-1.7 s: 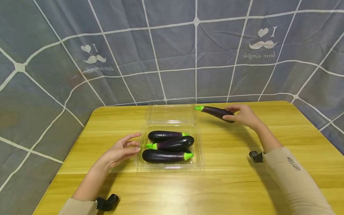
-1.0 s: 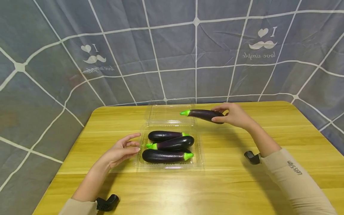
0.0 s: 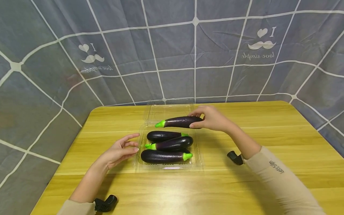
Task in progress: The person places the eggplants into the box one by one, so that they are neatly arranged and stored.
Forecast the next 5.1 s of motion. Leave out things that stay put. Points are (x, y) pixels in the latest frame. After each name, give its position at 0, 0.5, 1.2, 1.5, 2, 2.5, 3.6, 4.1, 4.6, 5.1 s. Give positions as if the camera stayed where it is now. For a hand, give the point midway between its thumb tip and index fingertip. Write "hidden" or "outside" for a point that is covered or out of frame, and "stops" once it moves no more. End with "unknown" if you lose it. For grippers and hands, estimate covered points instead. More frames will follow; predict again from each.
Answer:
purple eggplant with green stem: (180, 122) (171, 128) (169, 133) stops
right hand: (187, 122) (177, 127) (175, 132) (175, 133) (175, 132) (178, 128) (194, 119) stops

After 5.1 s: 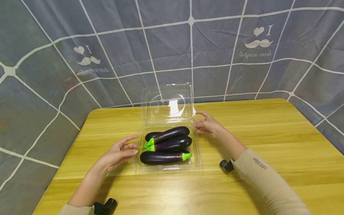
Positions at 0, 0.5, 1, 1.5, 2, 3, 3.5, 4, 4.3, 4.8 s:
clear plastic box with hinged lid: (168, 136) (168, 133) (167, 134) (167, 142) (167, 142) (168, 144) stops
left hand: (136, 144) (136, 144) (136, 144) (137, 144) (133, 137) (133, 141) (133, 142) (133, 142) (132, 146) (132, 150)
right hand: (193, 119) (192, 120) (191, 122) (193, 125) (195, 128) (196, 126) (197, 126) (201, 133) (200, 139) (198, 147)

